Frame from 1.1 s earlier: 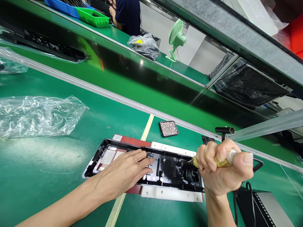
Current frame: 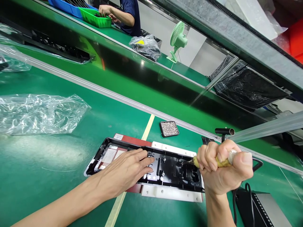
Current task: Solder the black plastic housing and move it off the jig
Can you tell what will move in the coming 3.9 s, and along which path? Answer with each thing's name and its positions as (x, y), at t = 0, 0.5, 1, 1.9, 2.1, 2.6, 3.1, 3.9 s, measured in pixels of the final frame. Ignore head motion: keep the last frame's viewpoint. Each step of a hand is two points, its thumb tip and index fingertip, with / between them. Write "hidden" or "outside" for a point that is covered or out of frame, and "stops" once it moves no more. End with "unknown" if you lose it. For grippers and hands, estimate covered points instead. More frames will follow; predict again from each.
yellow-handled soldering iron: (213, 161) (213, 161) (213, 161) (213, 161) (213, 161) (214, 162) (223, 170) (192, 175)
right hand: (241, 149)/(223, 162) (243, 147)/(221, 161) (243, 147)/(221, 161) (240, 145)/(223, 160) (239, 145)/(225, 159) (244, 149)/(227, 163) (290, 158)/(250, 176) (231, 155)/(209, 177)

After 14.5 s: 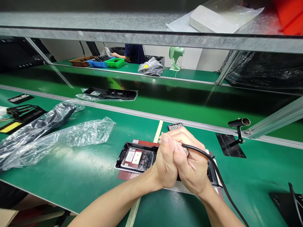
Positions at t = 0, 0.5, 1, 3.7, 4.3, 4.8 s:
left hand: (174, 138)/(179, 158) (181, 139)/(194, 156) (190, 145)/(189, 161) (178, 129)/(169, 151) unknown

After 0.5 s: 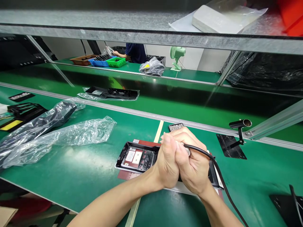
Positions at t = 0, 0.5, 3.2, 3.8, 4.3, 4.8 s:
left hand: (183, 140)/(196, 157) (193, 146)/(190, 161) (180, 129)/(170, 151) unknown
right hand: (174, 144)/(161, 145) (174, 144)/(162, 146) (173, 144)/(163, 145) (173, 144)/(164, 147) (172, 145)/(165, 148) (172, 145)/(166, 148)

